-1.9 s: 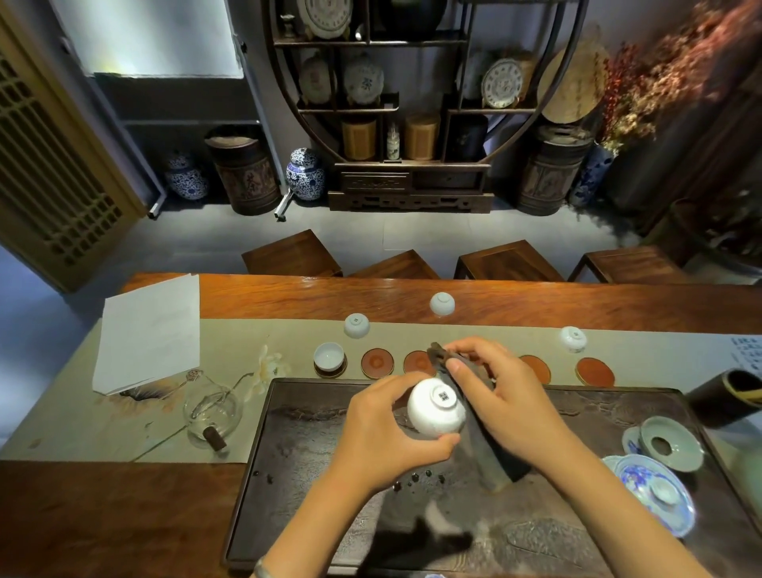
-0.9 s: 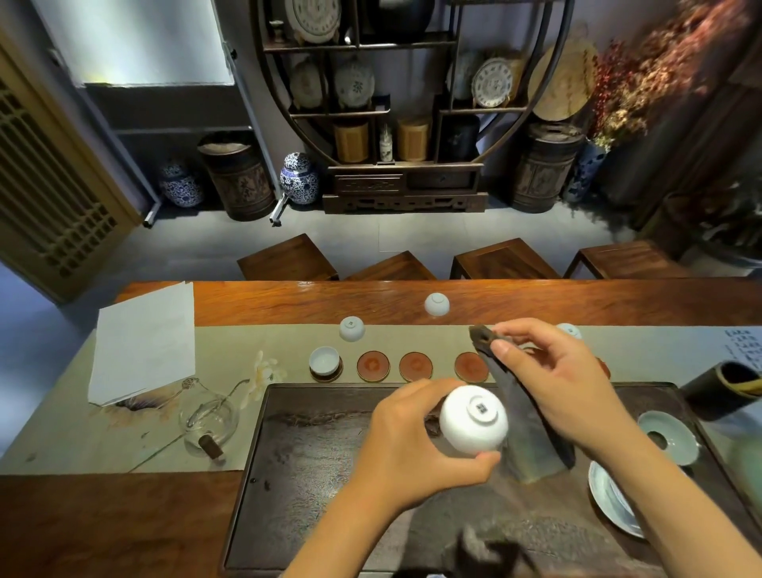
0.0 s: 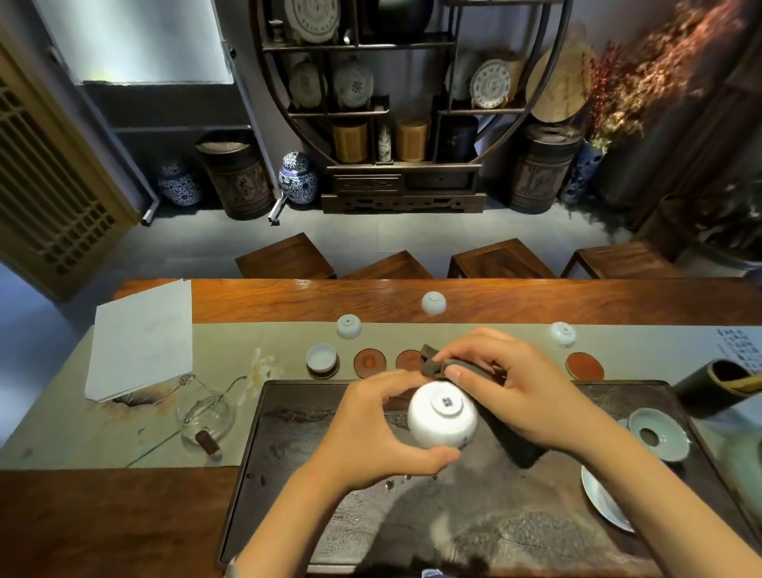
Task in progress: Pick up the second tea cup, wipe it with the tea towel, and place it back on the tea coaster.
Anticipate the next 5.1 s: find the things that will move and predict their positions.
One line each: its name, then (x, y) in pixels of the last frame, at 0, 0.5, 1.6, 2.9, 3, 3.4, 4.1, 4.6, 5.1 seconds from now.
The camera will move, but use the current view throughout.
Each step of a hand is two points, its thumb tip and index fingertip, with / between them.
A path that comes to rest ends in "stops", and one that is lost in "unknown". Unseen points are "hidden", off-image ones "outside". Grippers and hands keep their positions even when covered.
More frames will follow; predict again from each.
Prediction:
small white tea cup: (442, 415) (419, 400) (404, 388) (413, 412) (418, 410) (426, 436) (444, 406) (437, 422) (425, 422)
dark grey tea towel: (500, 423) (485, 455) (483, 460) (505, 484) (532, 484) (492, 476) (510, 463) (509, 477) (553, 511)
left hand: (456, 445)/(449, 385) (445, 427)/(429, 372) (426, 415)/(414, 364) (439, 443)/(429, 395) (441, 442)/(430, 391) (449, 460)/(432, 433) (464, 437)/(457, 383) (459, 450)/(446, 404) (445, 455)/(431, 400)
right hand: (448, 366)/(433, 355) (455, 385)/(443, 371) (455, 403)/(434, 391) (454, 428)/(439, 424) (470, 400)/(456, 391) (418, 407)/(416, 396) (465, 383)/(467, 383) (442, 386)/(443, 384) (472, 436)/(465, 431)

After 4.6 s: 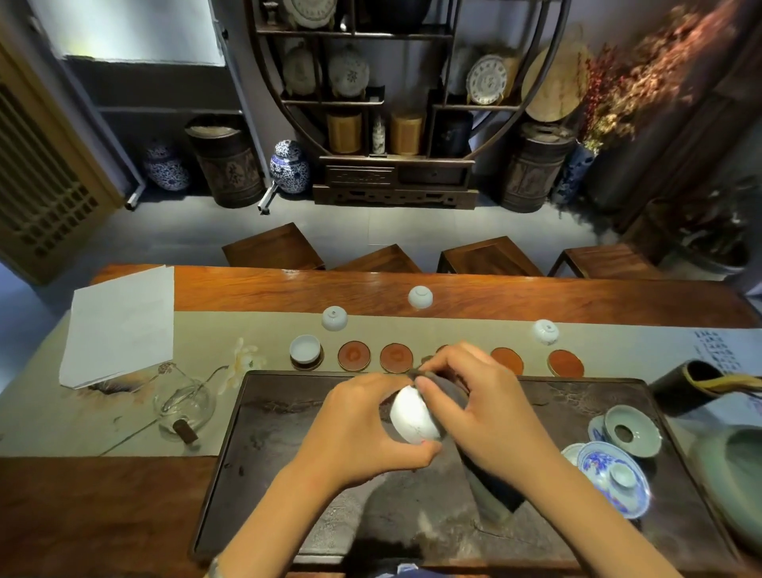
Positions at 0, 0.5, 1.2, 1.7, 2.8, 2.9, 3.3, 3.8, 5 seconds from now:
small white tea cup: (414, 415) (403, 415) (415, 397) (403, 395) (414, 395) (409, 394) (408, 398) (415, 413) (385, 412)
dark grey tea towel: (482, 471) (524, 505) (504, 465) (487, 504) (493, 486) (492, 489) (490, 484) (509, 472) (507, 480)
left hand: (435, 443)/(425, 397) (421, 448)/(410, 394) (431, 428)/(427, 365) (430, 421)/(426, 379) (441, 427)/(434, 380) (436, 423)/(427, 378) (432, 428)/(425, 377) (433, 448)/(429, 388) (401, 438)/(387, 389)
right hand: (420, 379)/(422, 378) (448, 429)/(442, 425) (461, 380)/(458, 382) (423, 413)/(430, 416) (453, 386)/(457, 392) (449, 391)/(451, 396) (441, 383)/(443, 386) (438, 380)/(440, 384) (446, 396)/(446, 397)

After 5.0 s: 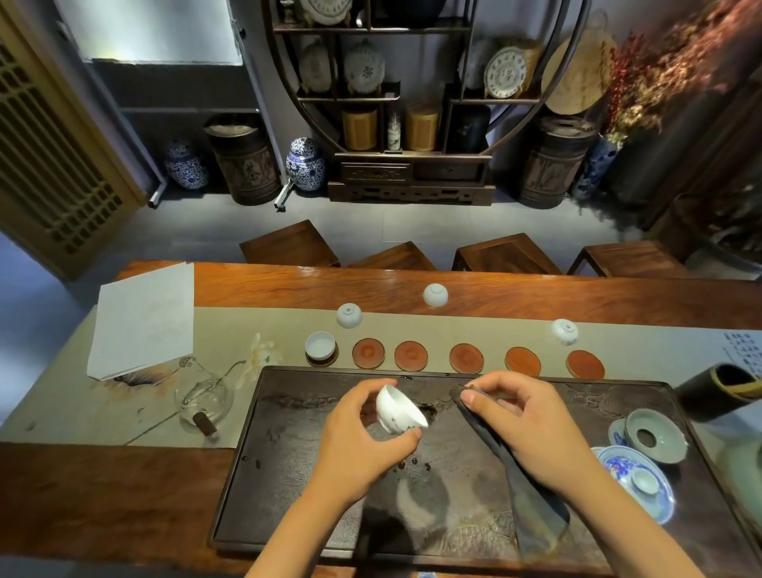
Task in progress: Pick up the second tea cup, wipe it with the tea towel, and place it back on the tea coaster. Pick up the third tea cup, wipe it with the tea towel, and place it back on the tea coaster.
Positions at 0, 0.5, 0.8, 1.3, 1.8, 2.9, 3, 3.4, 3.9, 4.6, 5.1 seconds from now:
small white tea cup: (400, 410) (378, 374) (369, 357) (369, 342) stops
small white tea cup: (349, 315) (349, 315) (349, 315) (349, 315) (349, 315) (351, 314) (351, 314) (350, 309) (362, 304) (417, 388) (422, 408)
dark grey tea towel: (524, 483) (499, 440) (479, 411) (475, 378) (475, 373) (453, 351) (451, 352) (451, 351) (457, 356) (485, 438) (457, 411)
left hand: (416, 437)/(402, 388) (392, 393)/(372, 348) (388, 371)/(367, 343) (382, 353)/(365, 337) (386, 358)/(365, 335) (359, 326)/(346, 304) (360, 327)/(346, 305) (359, 323)/(347, 306) (374, 322)/(365, 292) (433, 414)/(430, 362) (455, 438)/(450, 389)
right hand: (462, 396)/(462, 397) (447, 365)/(447, 368) (436, 346)/(437, 350) (447, 332)/(445, 333) (444, 332)/(442, 331) (429, 323)/(428, 322) (427, 323)/(426, 322) (427, 320)/(425, 318) (424, 317)/(427, 313) (432, 367)/(428, 356) (434, 409)/(434, 403)

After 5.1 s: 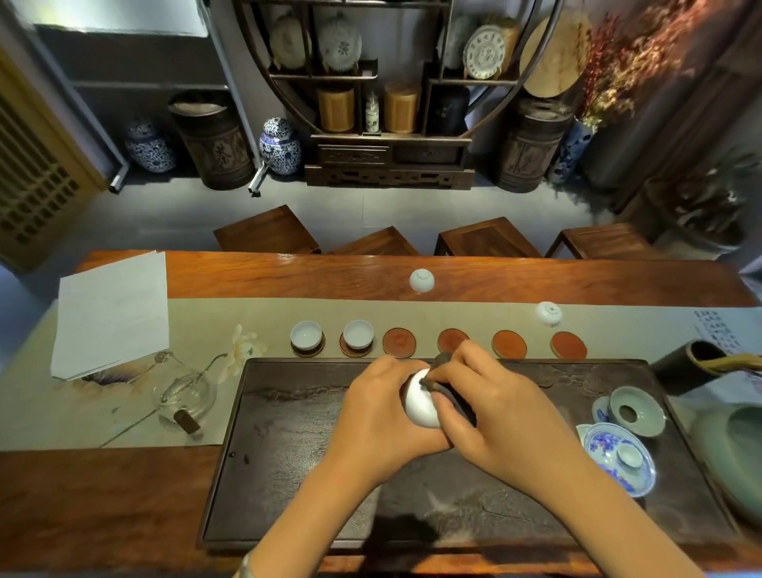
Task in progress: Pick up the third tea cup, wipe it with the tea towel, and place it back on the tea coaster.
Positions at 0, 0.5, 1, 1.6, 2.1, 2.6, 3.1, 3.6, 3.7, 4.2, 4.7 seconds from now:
small white tea cup: (423, 398) (432, 404) (434, 415) (439, 416) (420, 406) (424, 395) (423, 407) (422, 401) (422, 406) (445, 412) (433, 403)
dark grey tea towel: (460, 399) (468, 412) (470, 424) (565, 495) (452, 406) (528, 469) (486, 476) (499, 481) (502, 474) (510, 452) (505, 496)
left hand: (458, 427)/(450, 377) (469, 435)/(455, 380) (473, 451)/(456, 394) (463, 449)/(453, 394) (454, 437)/(442, 386) (447, 424)/(435, 373) (456, 433)/(440, 381) (463, 434)/(438, 414) (457, 439)/(442, 407) (469, 445)/(460, 389) (456, 438)/(450, 376)
right hand: (436, 399)/(435, 392) (448, 415)/(446, 394) (451, 433)/(453, 415) (472, 415)/(466, 407) (428, 401)/(431, 389) (460, 375)/(459, 367) (438, 407)/(425, 386) (450, 429)/(427, 399) (453, 436)/(431, 416) (460, 383)/(445, 353) (476, 424)/(466, 400)

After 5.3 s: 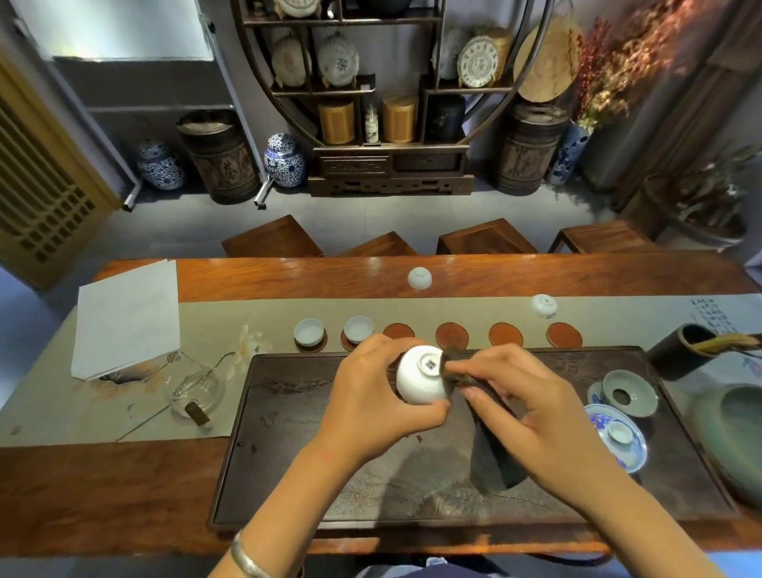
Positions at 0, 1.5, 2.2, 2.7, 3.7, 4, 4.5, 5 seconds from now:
small white tea cup: (423, 375) (415, 373) (415, 399) (439, 422) (418, 399) (403, 377) (415, 357) (418, 356)
dark grey tea towel: (488, 443) (482, 438) (482, 483) (491, 473) (493, 493) (499, 461) (481, 428) (472, 410)
left hand: (449, 402)/(441, 347) (439, 399)/(431, 353) (448, 426)/(436, 384) (470, 451)/(451, 402) (444, 428)/(429, 381) (421, 399)/(406, 363) (428, 386)/(404, 329) (440, 383)/(421, 335)
right hand: (468, 391)/(447, 365) (451, 382)/(438, 360) (442, 414)/(428, 395) (459, 407)/(447, 387) (456, 426)/(441, 409) (471, 400)/(461, 380) (455, 369)/(445, 352) (460, 360)/(454, 339)

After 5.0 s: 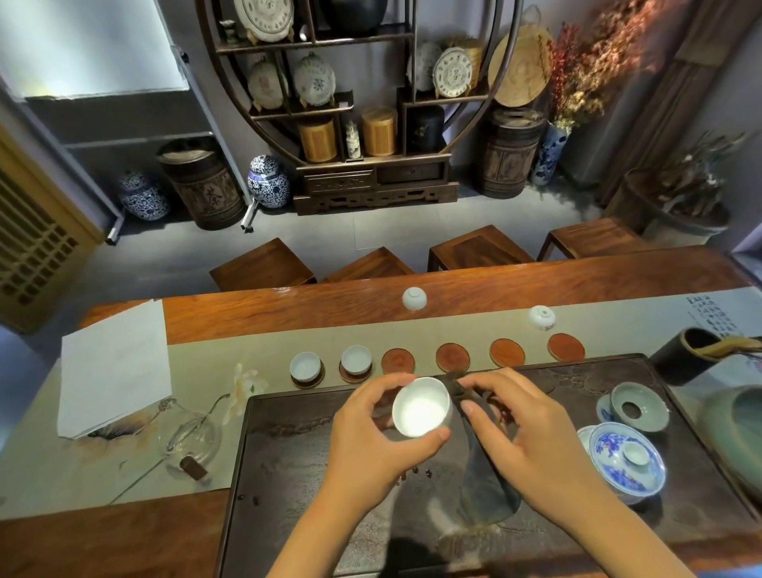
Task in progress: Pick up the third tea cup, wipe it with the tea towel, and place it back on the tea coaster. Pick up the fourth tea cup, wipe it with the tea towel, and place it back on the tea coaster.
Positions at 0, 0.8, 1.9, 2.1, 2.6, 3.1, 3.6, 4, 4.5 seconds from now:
small white tea cup: (421, 408) (396, 354) stops
dark grey tea towel: (483, 465) (487, 417) (498, 367) (499, 369) (490, 387) (501, 405) (518, 444) (524, 433) (519, 342)
left hand: (447, 435)/(422, 381) (415, 365)/(388, 342) (414, 369)/(394, 342) (424, 345)/(408, 323) (468, 353)/(463, 333) (479, 385)/(475, 367) (485, 431)/(475, 394) (484, 412)/(474, 395) (431, 320)/(427, 305)
right hand: (465, 407)/(457, 386) (465, 374)/(455, 357) (484, 339)/(476, 325) (484, 339)/(477, 323) (469, 349)/(452, 328) (484, 417)/(481, 352) (500, 434)/(479, 389) (500, 426)/(489, 390) (506, 340)/(492, 322)

